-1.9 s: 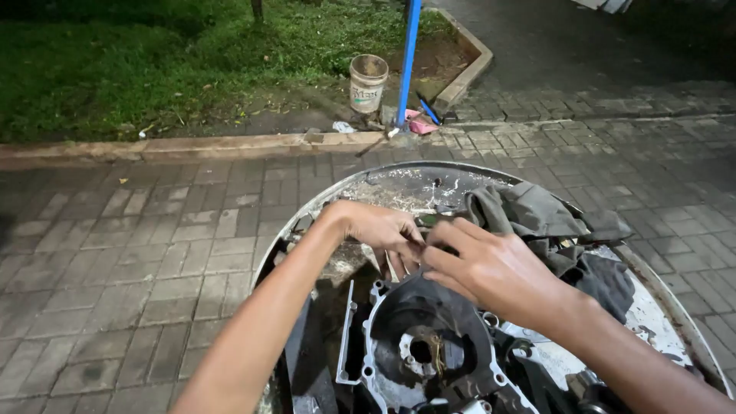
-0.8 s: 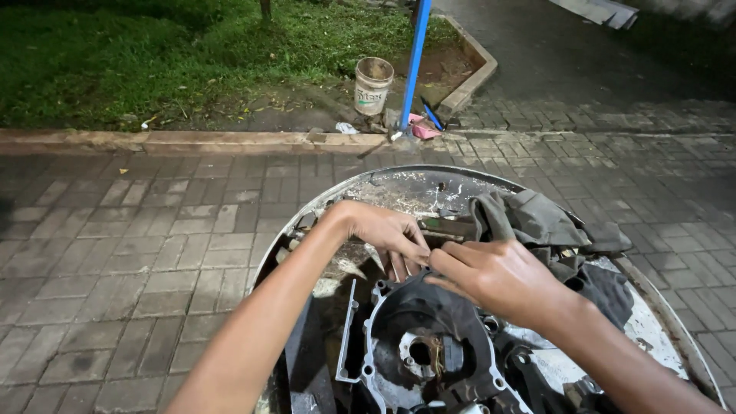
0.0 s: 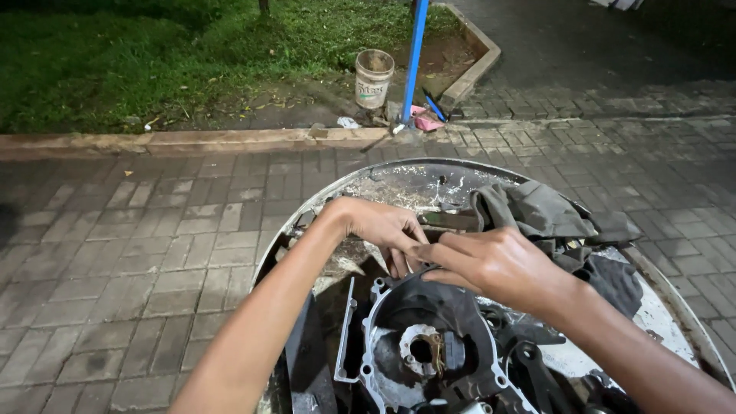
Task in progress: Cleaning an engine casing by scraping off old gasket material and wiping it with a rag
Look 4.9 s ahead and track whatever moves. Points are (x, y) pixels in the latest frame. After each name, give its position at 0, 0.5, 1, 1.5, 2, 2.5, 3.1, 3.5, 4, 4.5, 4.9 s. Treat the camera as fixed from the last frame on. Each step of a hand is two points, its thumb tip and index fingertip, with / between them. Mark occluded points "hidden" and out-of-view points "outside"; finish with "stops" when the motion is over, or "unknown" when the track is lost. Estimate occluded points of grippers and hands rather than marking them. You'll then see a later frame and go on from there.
thin dark-handled scraper: (432, 267) (441, 266) (442, 263) (431, 263) (435, 262) (440, 260) (435, 264) (439, 262) (448, 261) (460, 265) (449, 266)
left hand: (423, 260)/(427, 264) (420, 264)/(420, 267) (421, 259)/(419, 263) (421, 256)/(422, 262) (420, 258)/(424, 263) (418, 259)/(420, 264) (418, 261)/(420, 264) (421, 262)/(419, 265) stops
right hand: (428, 275)/(434, 258) (431, 280)/(443, 259) (438, 277)/(430, 250) (426, 274)/(435, 257) (425, 276)/(421, 249) (431, 276)/(425, 256) (423, 283)/(425, 250) (433, 278)/(435, 257) (441, 282)/(411, 238) (450, 279)/(422, 245) (439, 278)/(425, 259)

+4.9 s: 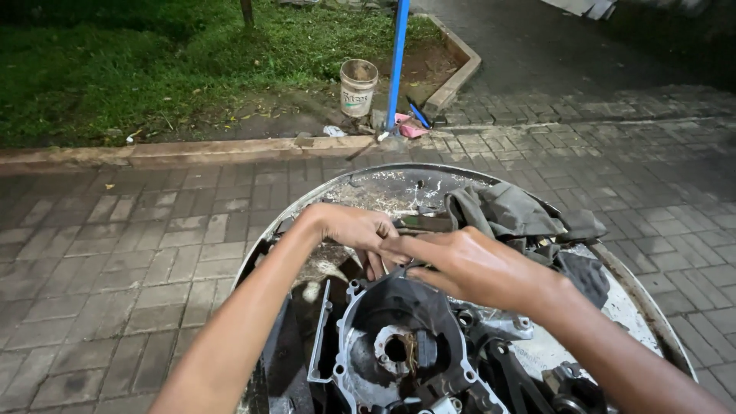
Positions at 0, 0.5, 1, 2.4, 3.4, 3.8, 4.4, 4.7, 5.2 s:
left hand: (400, 262)/(395, 270) (402, 259)/(406, 263) stops
right hand: (409, 276)/(396, 258) (410, 268)/(410, 256) (402, 269)/(404, 264) (400, 265)/(409, 259) (406, 264)/(413, 252) (412, 267)/(424, 248) (389, 283)/(401, 260) (403, 268)/(426, 249) (391, 286)/(416, 262)

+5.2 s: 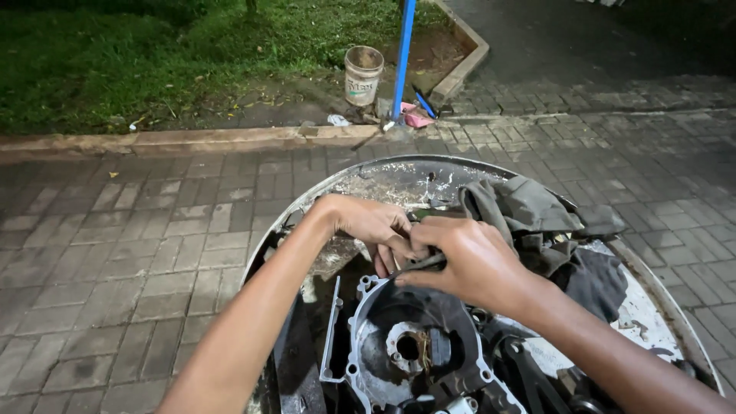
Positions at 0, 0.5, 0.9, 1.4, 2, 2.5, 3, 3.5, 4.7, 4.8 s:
thin dark-handled scraper: (428, 261) (439, 246) (474, 214) (449, 254) (438, 259) (438, 257) (440, 256) (436, 260) (433, 259) (440, 255)
left hand: (413, 260)/(418, 260) (416, 256)/(415, 262) (411, 261)/(410, 269) (400, 254)/(402, 270) (403, 264)/(409, 269) stops
right hand: (404, 282)/(429, 258) (417, 264)/(442, 247) (452, 222)/(455, 210) (427, 269)/(425, 260) (423, 263)/(414, 257) (416, 269)/(420, 259) (423, 269)/(424, 265) (416, 270)/(422, 263) (417, 268)/(423, 264) (423, 268)/(426, 264)

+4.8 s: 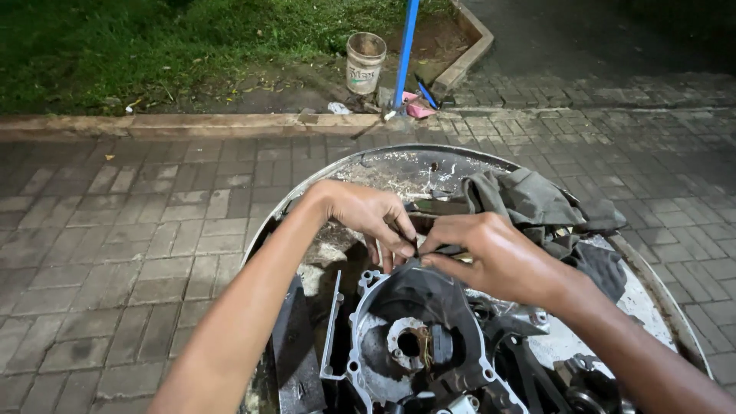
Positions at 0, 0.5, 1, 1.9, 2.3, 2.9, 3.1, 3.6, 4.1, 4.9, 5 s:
right hand: (430, 262)/(434, 259) (425, 264)/(431, 259) (425, 267)/(427, 261) (426, 272)/(426, 256) (424, 274)/(437, 261) (424, 270)/(440, 262) (423, 272)/(439, 260) (459, 270)/(432, 247) (421, 264)/(422, 260) (431, 269)/(427, 253) (432, 268)/(430, 258)

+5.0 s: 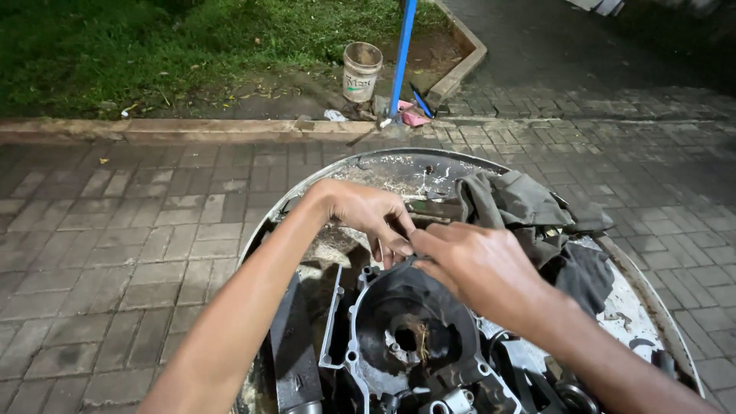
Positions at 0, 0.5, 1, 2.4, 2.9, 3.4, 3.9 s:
thin dark-handled scraper: hidden (438, 253) (435, 255) (434, 246) (427, 249) stops
right hand: (427, 262)/(424, 252) (437, 260)/(432, 241) (433, 265)/(429, 244) (432, 265)/(415, 233) (418, 270)/(406, 218) (414, 273)/(410, 220) (420, 275)/(416, 243)

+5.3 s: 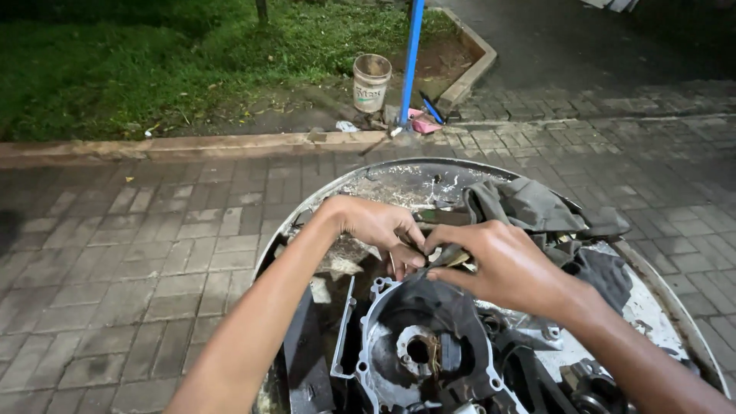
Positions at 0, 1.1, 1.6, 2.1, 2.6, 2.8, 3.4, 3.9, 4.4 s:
thin dark-handled scraper: (444, 258) (433, 271) (429, 271) (435, 266) (432, 267) stops
right hand: (440, 279)/(433, 253) (440, 283)/(431, 255) (432, 288)/(422, 254) (435, 279)/(426, 253) (427, 286)/(422, 249) (432, 285)/(422, 256) (434, 285)/(426, 252) (428, 287)/(421, 254) (430, 284)/(414, 251)

